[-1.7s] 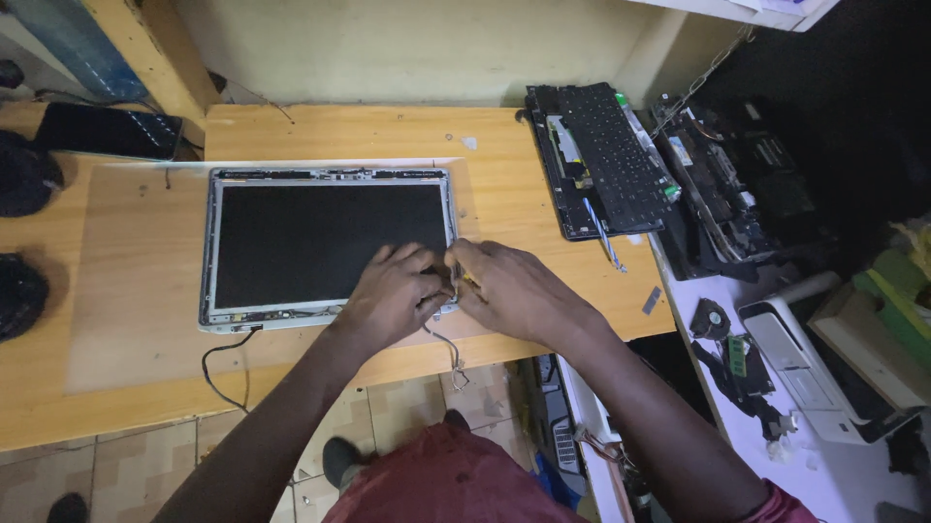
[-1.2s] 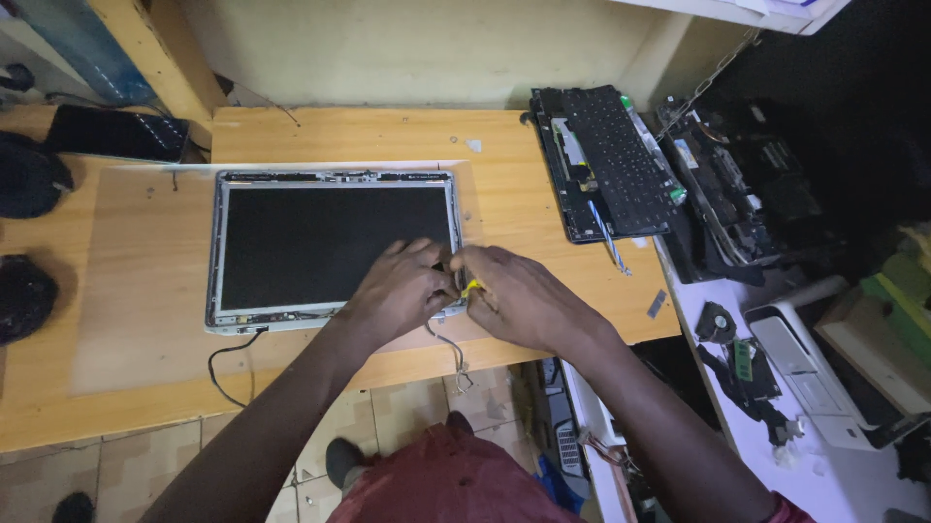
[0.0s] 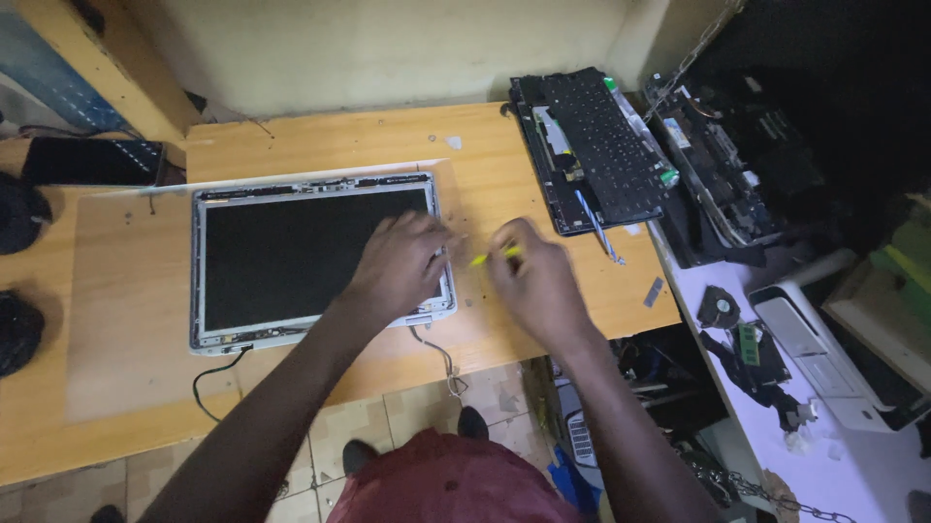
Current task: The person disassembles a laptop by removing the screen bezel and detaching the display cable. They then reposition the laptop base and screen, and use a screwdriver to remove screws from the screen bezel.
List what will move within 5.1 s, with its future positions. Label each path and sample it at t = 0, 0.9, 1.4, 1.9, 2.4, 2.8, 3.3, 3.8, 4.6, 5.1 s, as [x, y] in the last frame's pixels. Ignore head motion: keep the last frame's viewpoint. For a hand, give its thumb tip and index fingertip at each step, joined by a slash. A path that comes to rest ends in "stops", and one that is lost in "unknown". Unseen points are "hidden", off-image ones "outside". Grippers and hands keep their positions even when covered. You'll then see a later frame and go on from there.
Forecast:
small yellow screwdriver: [492, 256] [505, 223] [511, 215] [347, 190] [242, 191] [248, 194] [245, 198] stops
left hand: [449, 257]/[451, 247] [466, 219]/[461, 219] [462, 216]/[463, 210] [277, 217]/[270, 213] [190, 213]/[178, 196] [190, 216]/[176, 202] stops
right hand: [492, 254]/[491, 248] [514, 219]/[516, 218] [520, 209]/[527, 211] [362, 184]/[366, 182] [252, 183]/[252, 180] [258, 184]/[256, 184] [257, 192]/[258, 186] stops

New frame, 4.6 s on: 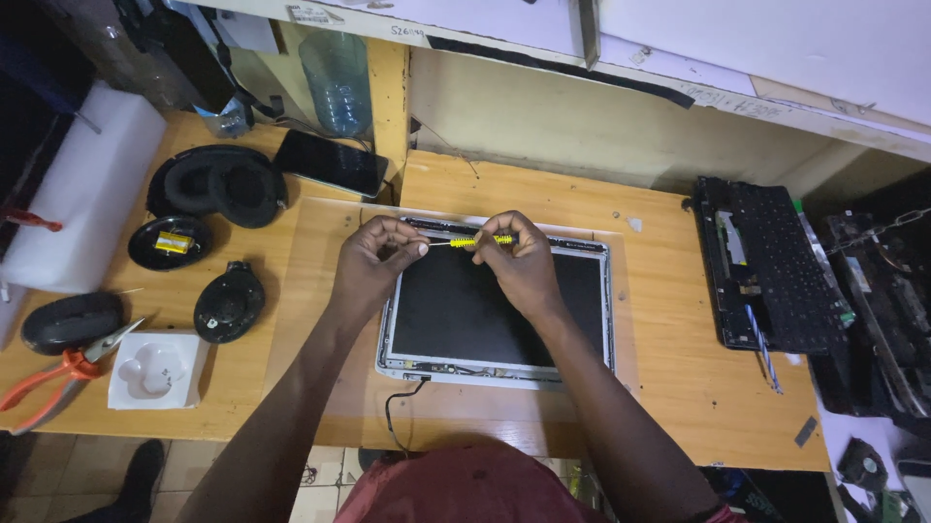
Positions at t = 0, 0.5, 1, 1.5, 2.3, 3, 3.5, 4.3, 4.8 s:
small yellow screwdriver: [467, 243] [466, 238] [468, 237] [467, 237] [464, 236] [456, 237] [461, 219] [426, 214] [421, 214]
left hand: [426, 248]/[417, 233] [423, 244]/[415, 231] [421, 244]/[412, 228] [416, 238]/[408, 223] [416, 240]/[407, 226] [416, 242]/[405, 230] [412, 259]/[393, 223] stops
right hand: [481, 239]/[483, 234] [480, 235]/[482, 229] [481, 238]/[484, 229] [481, 237]/[484, 225] [477, 236]/[482, 226] [471, 240]/[471, 228] [463, 221]/[466, 208] [420, 221]/[426, 211] [415, 218]/[423, 210]

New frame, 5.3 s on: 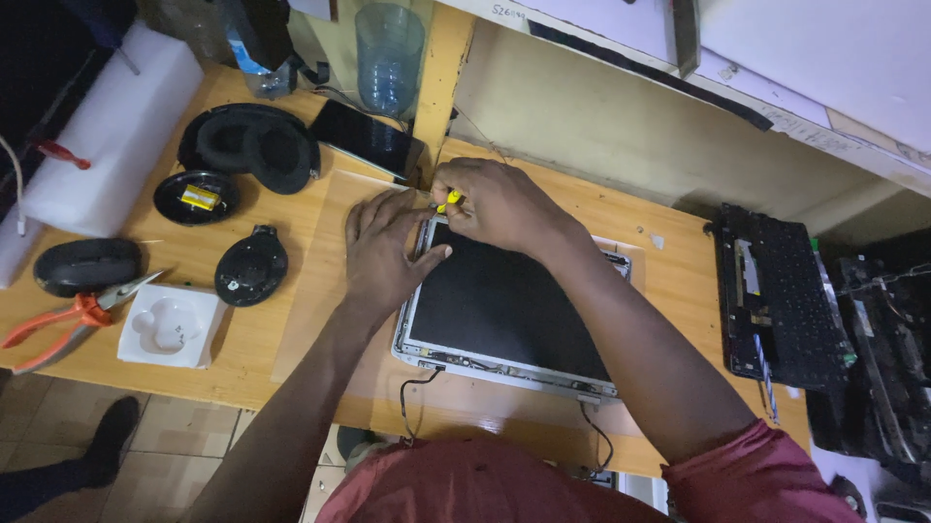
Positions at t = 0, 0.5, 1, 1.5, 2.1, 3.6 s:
right hand: [452, 210]/[450, 204] [451, 208]/[447, 202] [448, 208]/[445, 203] [441, 211]/[440, 183] [438, 195]/[435, 178] [437, 196]/[433, 179]

